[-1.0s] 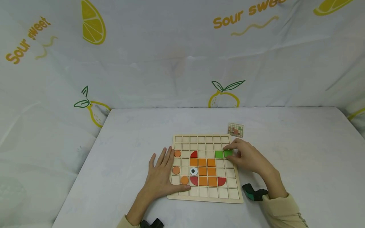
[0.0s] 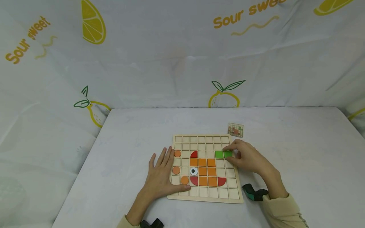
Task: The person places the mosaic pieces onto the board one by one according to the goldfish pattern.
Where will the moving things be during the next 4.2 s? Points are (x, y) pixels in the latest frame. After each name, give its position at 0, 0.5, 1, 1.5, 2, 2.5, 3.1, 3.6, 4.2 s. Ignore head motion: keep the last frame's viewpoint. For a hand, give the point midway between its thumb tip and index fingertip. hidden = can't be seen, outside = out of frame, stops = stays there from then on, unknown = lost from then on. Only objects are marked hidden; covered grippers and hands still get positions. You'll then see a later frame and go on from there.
green square tile: hidden hidden (251, 149) (251, 149) (251, 151) (252, 151) (248, 151) (234, 146) (222, 146)
right hand: (230, 156) (230, 156) (242, 150) (252, 152) (253, 154) (254, 155) (250, 153) (236, 150) (223, 148)

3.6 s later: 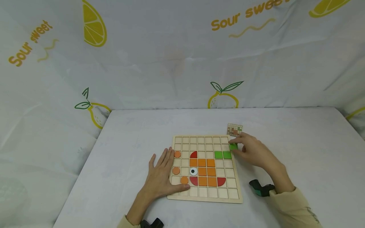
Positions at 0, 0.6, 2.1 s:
green square tile: (233, 146) (221, 146) (218, 147)
right hand: (235, 150) (223, 148) (220, 149)

